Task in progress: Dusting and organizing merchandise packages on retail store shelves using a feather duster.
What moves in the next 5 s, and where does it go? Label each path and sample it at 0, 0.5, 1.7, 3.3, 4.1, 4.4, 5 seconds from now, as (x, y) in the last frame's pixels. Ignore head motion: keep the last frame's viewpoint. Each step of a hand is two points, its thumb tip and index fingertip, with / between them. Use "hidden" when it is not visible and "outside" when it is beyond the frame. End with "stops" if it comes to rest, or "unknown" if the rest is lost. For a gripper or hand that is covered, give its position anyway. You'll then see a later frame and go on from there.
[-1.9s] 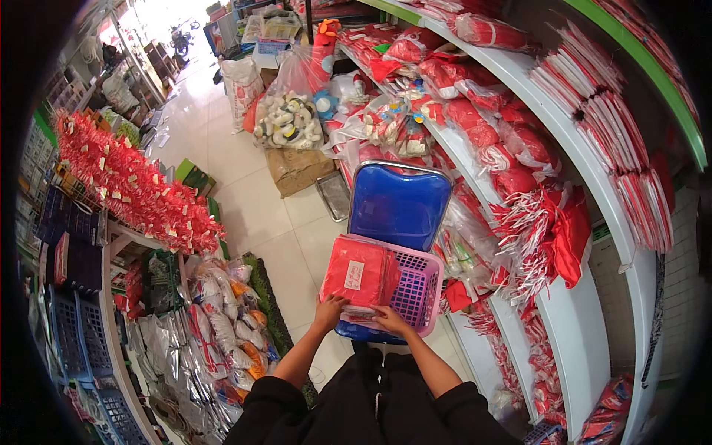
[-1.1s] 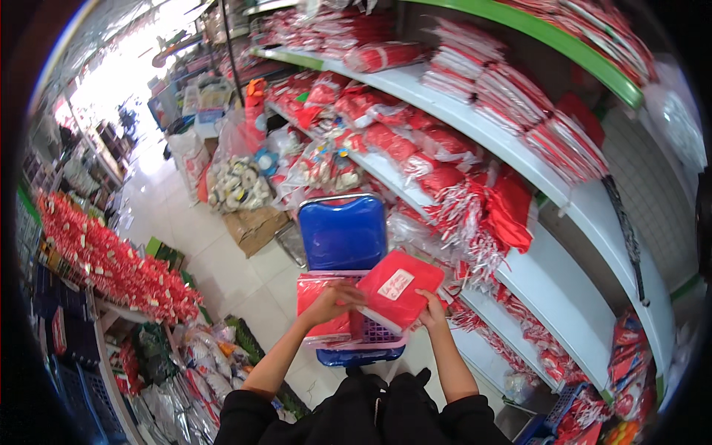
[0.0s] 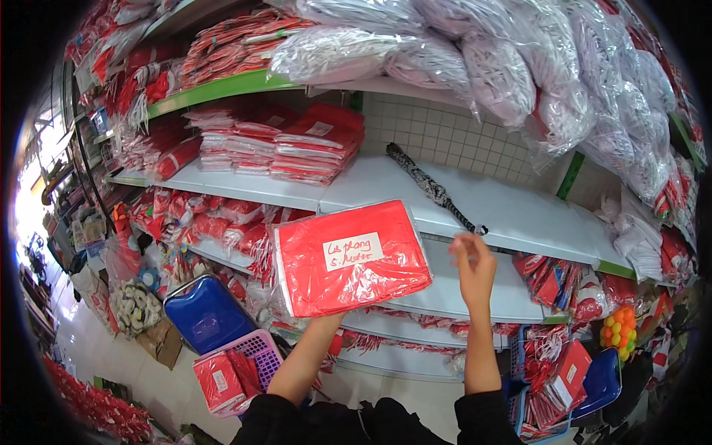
gray and black feather duster: (435, 190) (436, 182) (375, 252) (403, 254) (480, 255) (480, 230) (315, 291)
right hand: (455, 243)/(454, 240) (456, 211)/(462, 210) (426, 313)/(440, 310) (422, 339)/(428, 340) (477, 312)/(455, 312) (461, 318)/(464, 304) (375, 348)/(387, 335)

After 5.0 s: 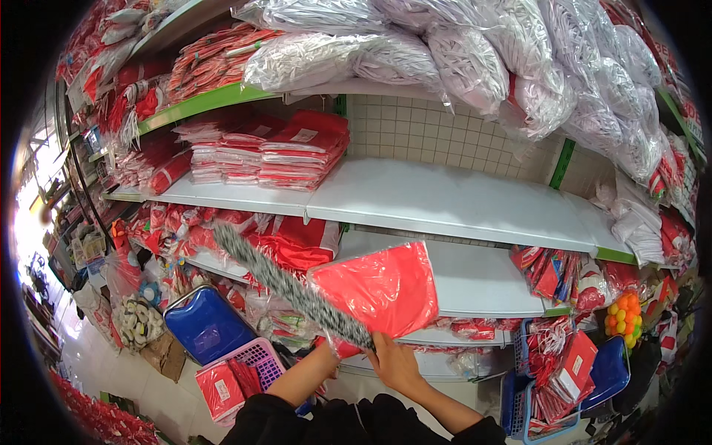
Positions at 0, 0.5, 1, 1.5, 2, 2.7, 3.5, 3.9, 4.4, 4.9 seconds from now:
red plastic-wrapped flag package: hidden hidden hidden hidden hidden hidden (290, 166) (293, 140) (300, 126) (298, 136)
gray and black feather duster: (303, 296) (321, 313) (394, 276) (396, 233) (346, 253) (409, 185) stops
right hand: (366, 350)/(378, 336) (391, 360)/(400, 346) (420, 350)/(431, 341) (406, 314)/(413, 310) (382, 332)/(391, 323) (419, 205)/(431, 189) (347, 196)/(334, 169) (313, 165)/(298, 151) (300, 153)/(302, 144) (293, 188)/(293, 161)

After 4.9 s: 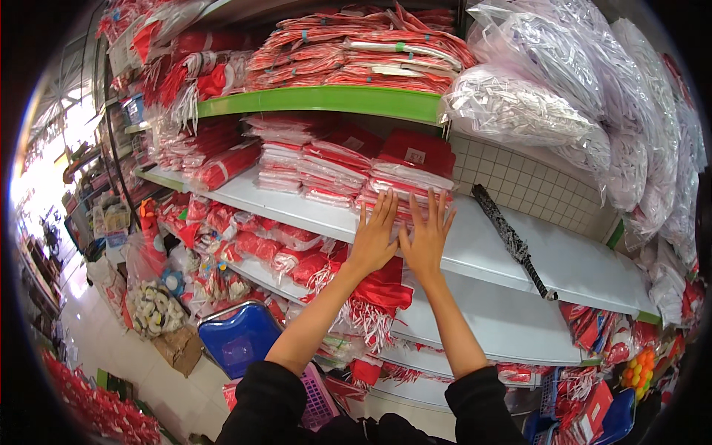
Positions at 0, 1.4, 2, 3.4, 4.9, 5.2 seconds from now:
red plastic-wrapped flag package: (231, 394) (231, 394) (248, 411) (374, 363) hidden hidden
gray and black feather duster: (513, 240) (513, 240) (513, 240) (513, 240) (536, 249) (556, 265)
left hand: (401, 236)/(396, 196) outside (259, 436)/(257, 440) unknown
right hand: (405, 224)/(413, 196) (348, 399)/(345, 394) (293, 426)/(290, 422) (424, 365)/(422, 346) (546, 290)/(554, 290) (534, 324)/(519, 335)

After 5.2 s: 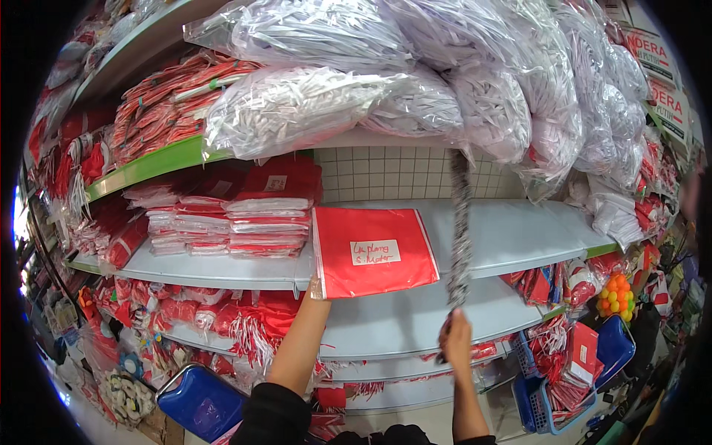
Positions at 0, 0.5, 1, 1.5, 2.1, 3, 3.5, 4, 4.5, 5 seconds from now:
red plastic-wrapped flag package: hidden hidden hidden hidden hidden (398, 299) (459, 323) hidden hidden hidden
gray and black feather duster: (459, 245) (364, 292) (420, 273) (344, 293) (393, 292) (457, 239) (505, 242) (419, 255) (369, 284) (412, 257)
right hand: (458, 311)/(447, 327) (406, 367)/(410, 368) (412, 349)/(406, 356) (391, 361)/(392, 368) (407, 370)/(408, 375) (472, 314)/(453, 306) (482, 326)/(480, 310) (427, 314)/(414, 323) (408, 357)/(413, 354) (410, 327)/(405, 339)

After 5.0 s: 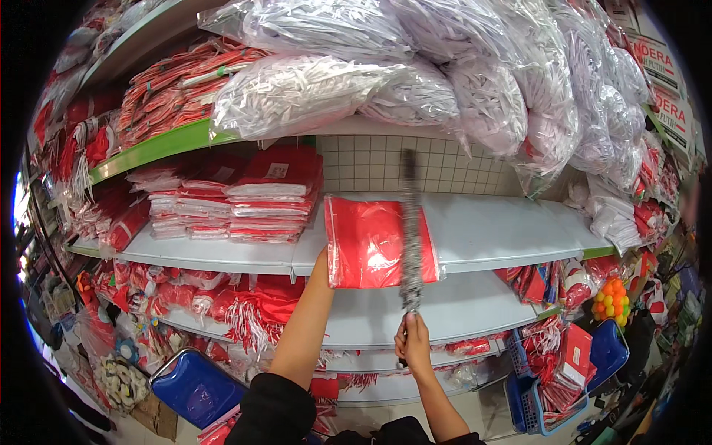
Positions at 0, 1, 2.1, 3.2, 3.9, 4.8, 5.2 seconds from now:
red plastic-wrapped flag package: hidden hidden (377, 248) (285, 175) (276, 169) (281, 177) (281, 177)
gray and black feather duster: (411, 247) (431, 269) (452, 231) stops
right hand: (406, 316)/(400, 328) (417, 344)/(412, 346) (393, 278)/(389, 253) (313, 157)/(316, 151) (292, 196)/(281, 182) (310, 329)/(301, 314) (403, 437)/(396, 432)

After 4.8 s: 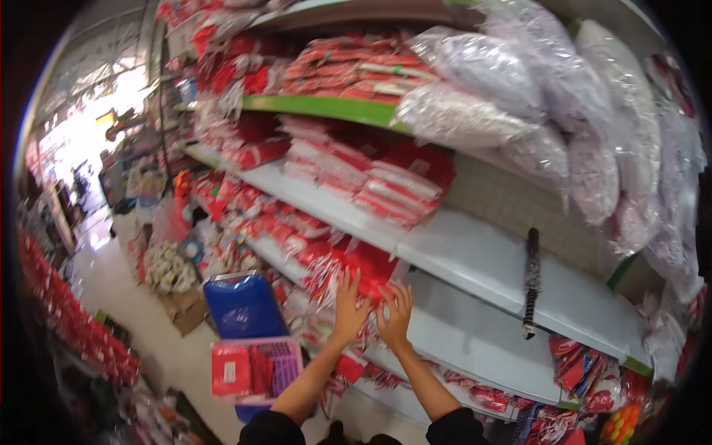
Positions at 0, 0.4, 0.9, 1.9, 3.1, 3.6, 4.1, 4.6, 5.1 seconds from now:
red plastic-wrapped flag package: (231, 370) (231, 370) (231, 370) (226, 361) (296, 314) (474, 319) (488, 252) (495, 257) (491, 262)
gray and black feather duster: (532, 281) (532, 281) (532, 281) (532, 281) (532, 281) (532, 281) (538, 282) (552, 285) (504, 286)
left hand: (372, 297)/(357, 270) outside outside (230, 396)/(227, 401) (273, 317)/(280, 305) (386, 277)/(420, 279) (453, 237)/(454, 226) (466, 240)/(468, 238) (453, 223)/(464, 234)
right hand: (381, 304)/(381, 288) (380, 444)/(378, 437) (363, 419)/(364, 413) (265, 393)/(274, 385) (355, 351)/(355, 338) (508, 353)/(514, 340) (533, 294)/(533, 287) (548, 321)/(559, 319) (474, 332)/(464, 338)

